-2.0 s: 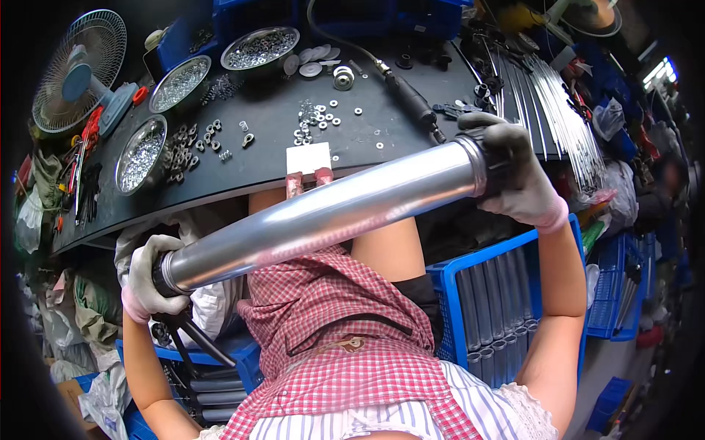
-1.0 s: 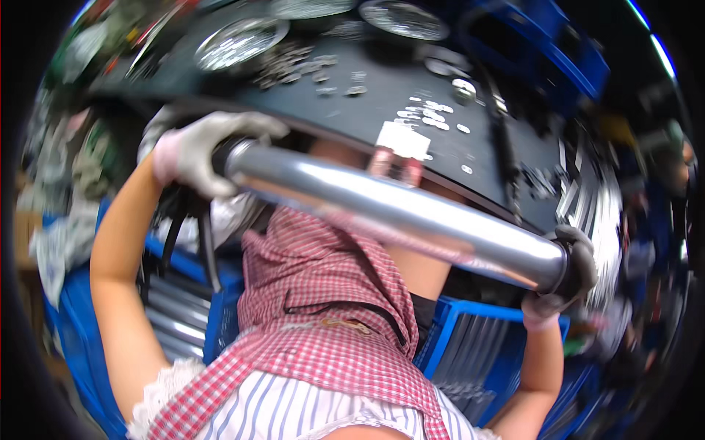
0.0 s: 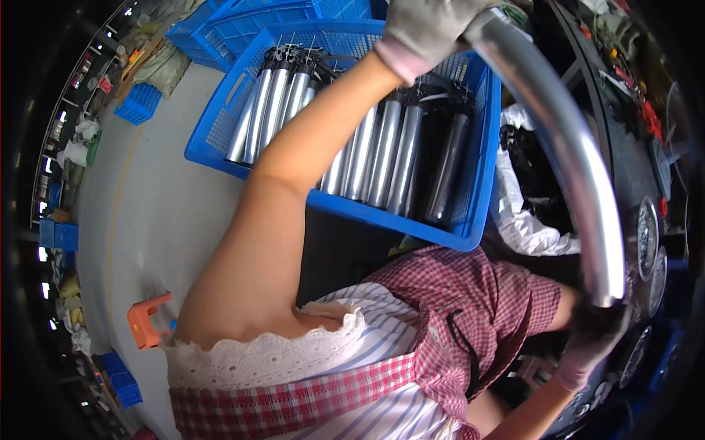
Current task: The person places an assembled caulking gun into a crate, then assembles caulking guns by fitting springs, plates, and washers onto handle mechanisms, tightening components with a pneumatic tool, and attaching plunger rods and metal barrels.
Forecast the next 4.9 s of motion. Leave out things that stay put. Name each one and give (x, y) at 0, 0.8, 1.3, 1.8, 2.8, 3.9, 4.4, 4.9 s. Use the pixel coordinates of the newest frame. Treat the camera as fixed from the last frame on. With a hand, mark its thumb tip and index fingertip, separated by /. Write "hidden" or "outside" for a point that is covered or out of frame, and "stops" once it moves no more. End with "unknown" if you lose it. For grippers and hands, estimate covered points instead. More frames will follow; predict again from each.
assembled caulking gun with silver barrel: (573, 148) (470, 108) (329, 119) (320, 131) hidden hidden hidden hidden
black caulking gun handle mechanism: hidden hidden hidden hidden hidden (604, 287) (608, 275) (612, 384)
short silver coil spring: (614, 342) (614, 342) (614, 342) (614, 342) (614, 342) (614, 342) (606, 336) (600, 395)
left hand: (491, 12)/outside (441, 35)/(408, 5) (331, 83)/(343, 91) (328, 125)/(310, 97) (522, 160)/(530, 158) (602, 275)/(611, 275) (610, 272)/(607, 280) (601, 390)/(606, 381)
right hand: (615, 315)/(622, 294) (477, 272)/(495, 220) (495, 253)/(518, 209) (506, 258)/(516, 222) (515, 364)/(531, 350) (626, 350)/(626, 347) (604, 336)/(608, 337) (599, 404)/(597, 397)

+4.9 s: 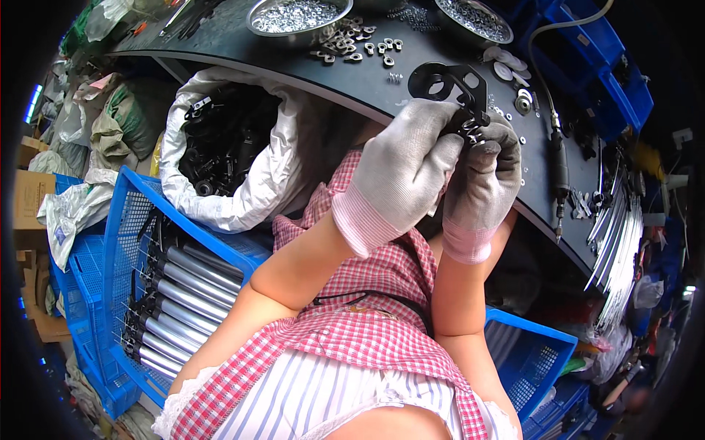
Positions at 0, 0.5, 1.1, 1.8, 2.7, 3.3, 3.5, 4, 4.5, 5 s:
black caulking gun handle mechanism: (460, 108) (475, 122) (468, 144) (453, 136) (460, 132) (449, 130) (413, 135) (298, 158) (328, 99) (490, 113)
short silver coil spring: (471, 133) (478, 147) (460, 172) hidden hidden hidden hidden hidden hidden hidden
flat metal release plate: hidden hidden hidden hidden (462, 183) (453, 154) (405, 158) (309, 172) (347, 119) (487, 159)
small dark spring: hidden hidden hidden hidden hidden hidden hidden (400, 42) (416, 48) hidden
left hand: (458, 137)/(454, 115) (475, 157)/(468, 129) (446, 178)/(467, 165) (444, 166)/(454, 146) (444, 164)/(450, 141) (442, 160)/(443, 136) (423, 204)/(409, 140) (320, 200)/(294, 158) (342, 147)/(325, 90) (464, 166)/(524, 83)
right hand: (485, 142)/(477, 132) (501, 150)/(483, 135) (486, 192)/(484, 184) (605, 192)/(606, 192) (461, 185)/(467, 136) (448, 157)/(484, 120) (411, 169)/(443, 114) (407, 52)/(397, 42) (423, 46)/(420, 53) (515, 139)/(524, 126)

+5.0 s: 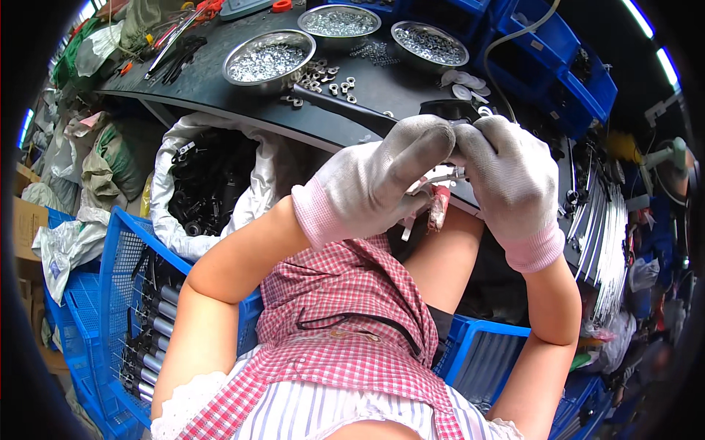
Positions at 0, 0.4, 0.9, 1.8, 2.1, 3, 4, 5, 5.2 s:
black caulking gun handle mechanism: (435, 137) (457, 146) (455, 155) (411, 158) (378, 155) (431, 167) (422, 212) (421, 206) (418, 205)
flat metal release plate: (434, 179) (441, 188) (448, 198) (408, 185) (381, 175) (399, 156) (389, 201) (391, 195) (388, 194)
long steel plunger rod: hidden hidden hidden hidden hidden (573, 217) (538, 238) (524, 228) (521, 227)
left hand: (423, 188)/(445, 108) (429, 215)/(476, 145) (436, 209)/(478, 146) (385, 192)/(414, 148) (378, 200)/(364, 142) (356, 187)/(416, 130) (354, 223)/(421, 191) (366, 198)/(417, 191) (364, 197)/(417, 191)
right hand: (464, 157)/(469, 143) (475, 173)/(482, 162) (462, 168)/(472, 163) (514, 214)/(507, 212) (588, 258)/(592, 261) (577, 222)/(579, 205) (518, 219)/(519, 216) (507, 213)/(503, 212) (506, 214)/(500, 212)

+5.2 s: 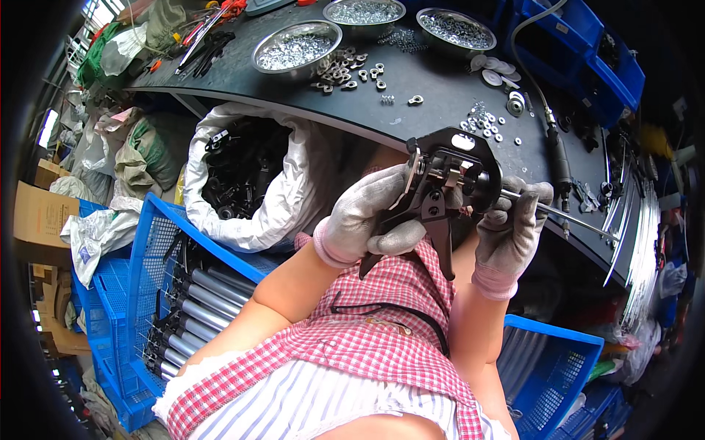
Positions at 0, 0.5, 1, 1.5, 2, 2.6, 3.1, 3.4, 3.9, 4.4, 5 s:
black caulking gun handle mechanism: (443, 183) (437, 190) (332, 154) (266, 162) (288, 181) (427, 197) (640, 365) (616, 328) (458, 206) stops
flat metal release plate: (413, 172) (404, 179) (305, 141) (246, 147) (271, 163) (394, 179) hidden hidden hidden hidden hidden
long steel plunger rod: (551, 210) (556, 213) (501, 194) (422, 203) (396, 200) (322, 130) (539, 250) (530, 267) hidden hidden hidden
left hand: (387, 172)/(443, 170) (398, 182)/(445, 182) (289, 143)/(352, 140) (232, 146)/(280, 142) (258, 161)/(312, 178) (383, 168)/(436, 193) (622, 338)/(651, 350) (580, 303)/(613, 309) (444, 197)/(462, 202) (443, 206)/(457, 207) (440, 209)/(452, 209)
right hand: (535, 195)/(529, 194) (519, 192)/(520, 197) (611, 264)/(606, 248) (556, 275)/(551, 272) (544, 268)/(533, 271) (469, 206)/(468, 201) unknown

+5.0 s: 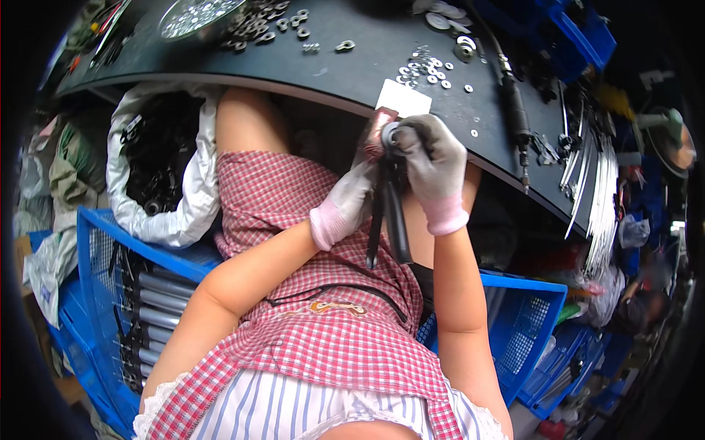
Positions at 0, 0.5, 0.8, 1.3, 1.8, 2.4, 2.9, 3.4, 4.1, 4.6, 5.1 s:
black caulking gun handle mechanism: (391, 159) (398, 167) (398, 168) (388, 166) (372, 166) (366, 174) (380, 163) (380, 163) (384, 165) (372, 167) (368, 188)
black round barrel cap: hidden hidden hidden hidden hidden hidden hidden (503, 258) (397, 258) (578, 125) (478, 131)
left hand: (375, 167)/(390, 165) (387, 176)/(394, 174) (388, 177)/(396, 176) (383, 179)/(392, 171) (343, 169)/(353, 172) (342, 178)/(334, 158) (293, 64)/(300, 64) (342, 5)/outside (391, 143)/(401, 123) (386, 162)/(386, 149) (411, 190)/(427, 155)
right hand: (399, 130)/(402, 130) (401, 129)/(406, 130) (401, 133)/(406, 130) (393, 137)/(398, 136) (480, 248)/(472, 246) (441, 232)/(432, 218) (453, 233)/(449, 218) (502, 260)/(501, 256) (391, 243)/(377, 242) (561, 115)/(560, 111) (481, 124)/(487, 106)

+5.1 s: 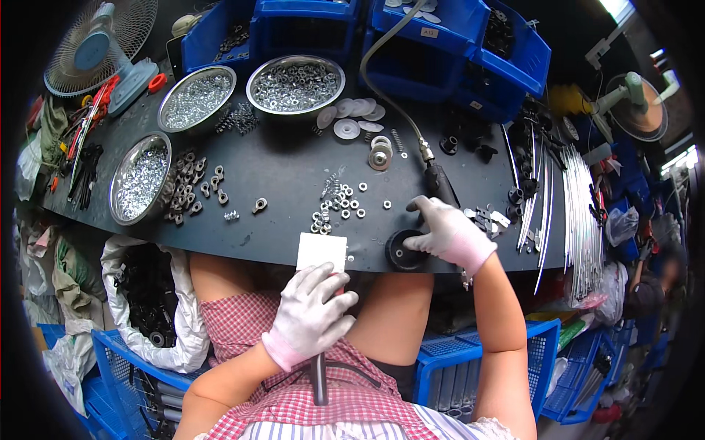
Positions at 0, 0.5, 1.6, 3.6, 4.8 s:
black caulking gun handle mechanism: (317, 324) (313, 333) (317, 341) (316, 322) (335, 305)
black round barrel cap: (408, 250) (403, 249) (403, 249) (403, 249) (364, 279)
left hand: (350, 325)/(355, 297) (346, 326)/(351, 304) (352, 322)/(356, 301) (343, 312)/(349, 300) (338, 315)/(320, 270)
right hand: (415, 233)/(422, 207) (382, 55)/(393, 46) (390, 61)/(380, 70) (415, 112)/(412, 100) (378, 297)/(378, 282)

